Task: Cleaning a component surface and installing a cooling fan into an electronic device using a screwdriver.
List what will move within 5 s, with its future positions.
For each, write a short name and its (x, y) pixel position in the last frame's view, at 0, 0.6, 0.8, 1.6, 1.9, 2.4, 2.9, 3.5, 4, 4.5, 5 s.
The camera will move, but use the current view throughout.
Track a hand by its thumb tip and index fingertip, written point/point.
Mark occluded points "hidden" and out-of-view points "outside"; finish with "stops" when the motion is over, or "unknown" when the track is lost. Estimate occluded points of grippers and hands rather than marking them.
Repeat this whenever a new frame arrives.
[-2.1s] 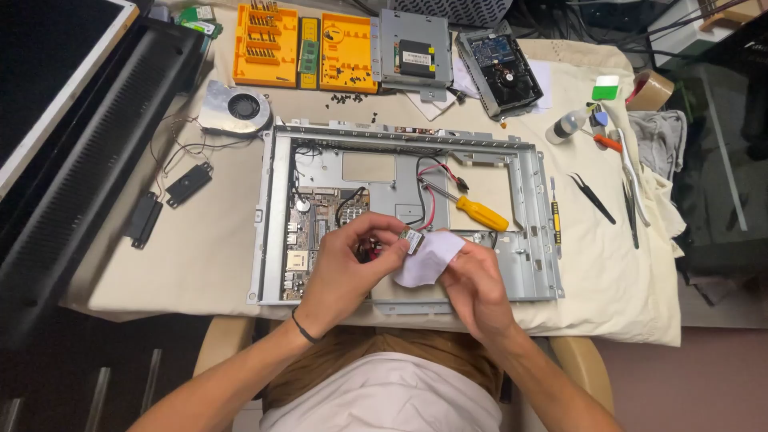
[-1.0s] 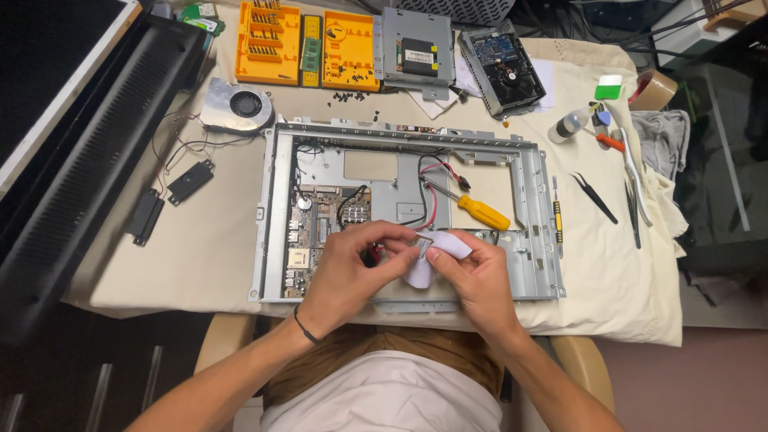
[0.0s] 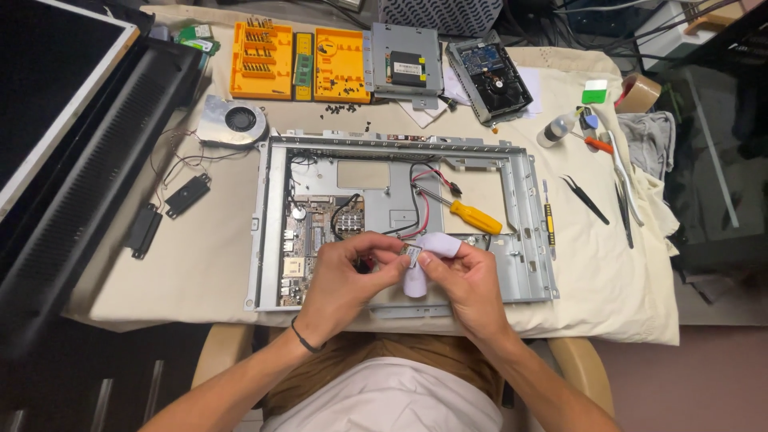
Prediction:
small wireless card with white label: (412, 254) (409, 249) (406, 247) (415, 254) (407, 247) (411, 249) (393, 237) (407, 250) (413, 255) (409, 249) (414, 253)
white cleaning cloth: (427, 257) (426, 256) (423, 255) (432, 257) (426, 256) (425, 263) (443, 254) (418, 267) (433, 258) stops
left hand: (410, 265)/(404, 250) (410, 258)/(402, 243) (407, 255)/(401, 240) (410, 265)/(408, 248) (405, 257)/(401, 241) (410, 261)/(404, 247) (391, 248)/(387, 231) (407, 261)/(402, 242) (409, 268)/(406, 250) (406, 259)/(403, 242) (407, 265)/(408, 248)
right hand: (418, 254)/(416, 247) (421, 247)/(417, 243) (422, 248)/(413, 244) (421, 253)/(422, 249) (422, 253)/(419, 246) (417, 260)/(415, 256) (430, 257)/(429, 253) (414, 259)/(408, 252) (417, 263)/(420, 266) (424, 256)/(418, 245) (422, 261)/(420, 255)

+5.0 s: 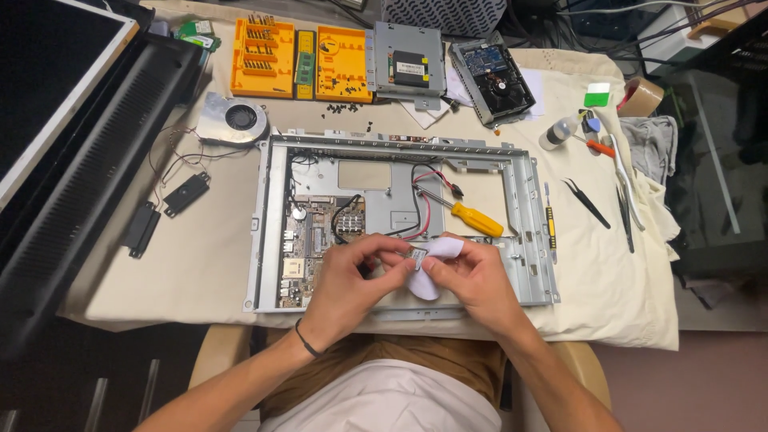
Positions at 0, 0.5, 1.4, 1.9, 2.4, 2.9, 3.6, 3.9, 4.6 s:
small wireless card with white label: (418, 257) (403, 244) (418, 257) (407, 242) (416, 257) (412, 253) (414, 248) (425, 254) (419, 257)
white cleaning cloth: (432, 264) (446, 248) (441, 253) (424, 261) (433, 255) (429, 258) (432, 258) (438, 264) (443, 262)
left hand: (411, 269)/(412, 252) (402, 257)/(398, 238) (409, 270)/(411, 252) (404, 251)/(402, 234) (408, 268)/(409, 250) (408, 261)/(404, 245) (401, 254)/(411, 250) (399, 256)/(422, 243) (420, 275)/(418, 245)
right hand: (425, 264)/(423, 258) (446, 247)/(443, 238) (429, 261)/(428, 254) (432, 252)/(420, 248) (429, 256)/(417, 241) (430, 254)/(413, 243) (439, 251)/(424, 237) (433, 259)/(434, 239) (430, 261)/(429, 242)

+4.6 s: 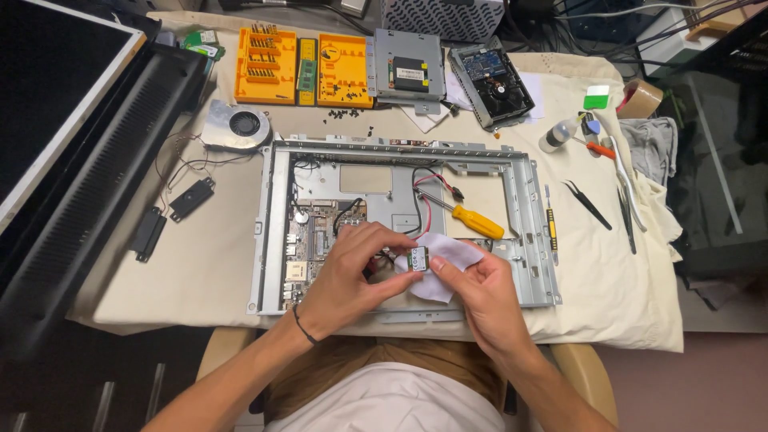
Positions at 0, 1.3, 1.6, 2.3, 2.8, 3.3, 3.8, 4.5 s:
small wireless card with white label: (418, 258) (419, 261) (419, 262) (416, 264) (408, 249) (401, 238) (403, 239) (410, 250)
white cleaning cloth: (442, 263) (439, 271) (444, 271) (444, 263) (456, 258) (438, 300) (521, 130) (521, 130)
left hand: (419, 276)/(416, 246) (418, 278)/(417, 249) (418, 277)/(419, 251) (417, 278)/(413, 250) (410, 269)/(405, 238) (403, 255)/(399, 224) (406, 258)/(402, 225) (407, 265)/(408, 235)
right hand: (429, 263)/(428, 243) (438, 254)/(429, 262) (428, 270)/(427, 265) (435, 263)/(426, 265) (462, 238)/(445, 244) (431, 276)/(423, 291) (490, 209)/(465, 197) (433, 262)/(414, 258)

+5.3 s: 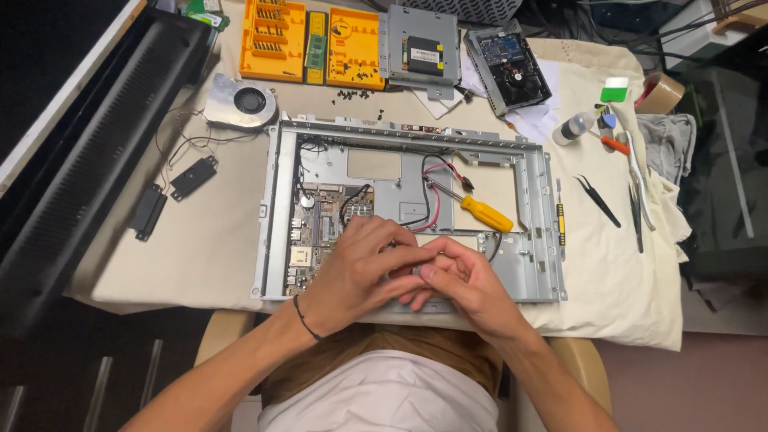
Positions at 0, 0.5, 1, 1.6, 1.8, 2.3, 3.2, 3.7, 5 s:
small wireless card with white label: (420, 266) (410, 246) (338, 174) (308, 174) stops
left hand: (426, 283)/(432, 255) (408, 254)/(409, 249) (290, 192)/(293, 168) (287, 209)/(288, 183) (288, 209)/(288, 181) (289, 208)/(291, 189) (291, 208)/(292, 196) stops
right hand: (423, 270)/(410, 261) (416, 261)/(410, 247) (348, 166)/(336, 162) (318, 169)/(310, 163) (316, 169)/(308, 163) stops

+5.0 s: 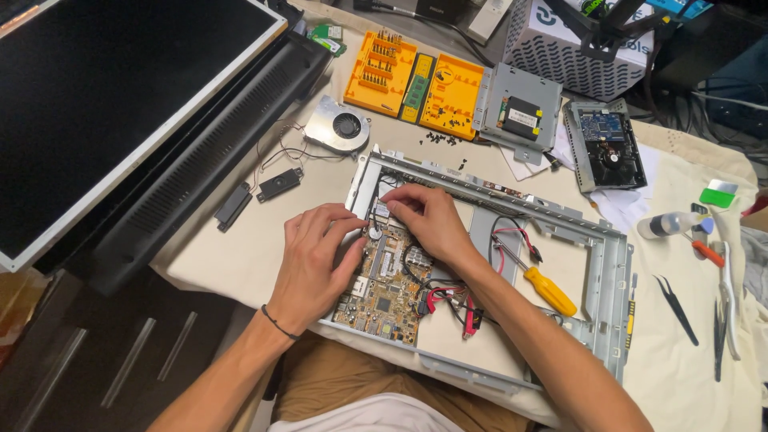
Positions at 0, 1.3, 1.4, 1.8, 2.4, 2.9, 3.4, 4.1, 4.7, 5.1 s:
left hand: (363, 240)/(365, 227) (362, 241)/(365, 230) (363, 242)/(365, 230) (363, 241)/(365, 229) (361, 241)/(365, 226) (361, 241)/(363, 218) (362, 241)/(364, 218) (362, 241)/(364, 225) (394, 235)/(381, 218) (386, 226)/(381, 214)
right hand: (389, 206)/(381, 201) (387, 216)/(383, 203) (388, 215)/(383, 203) (387, 216)/(384, 204) (397, 211)/(382, 201) (393, 219)/(381, 203) (389, 217)/(385, 206) (391, 222)/(386, 204) (402, 207)/(386, 205) (456, 211)/(443, 194)

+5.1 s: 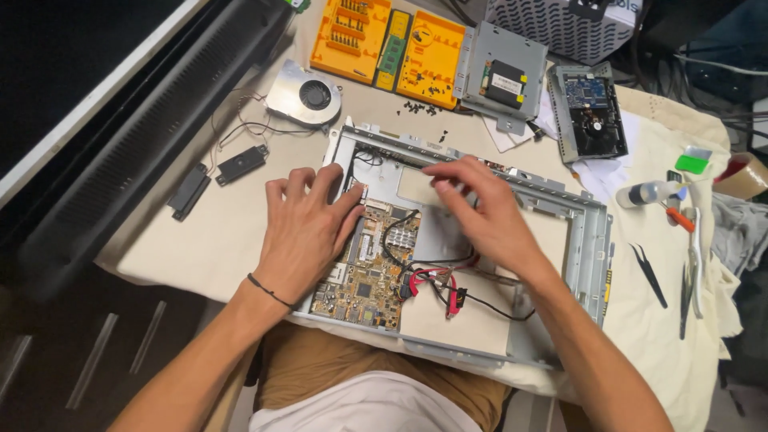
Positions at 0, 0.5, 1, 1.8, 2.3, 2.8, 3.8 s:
yellow-handled screwdriver: (524, 256) (523, 253) (560, 188) (491, 95) (485, 96) (496, 93) (475, 157)
right hand: (439, 187)/(424, 170) (519, 266)/(525, 251) (549, 199)/(567, 179) (484, 91)/(501, 89) (476, 93)/(494, 90) (493, 89)/(507, 87) (486, 143)/(478, 159)

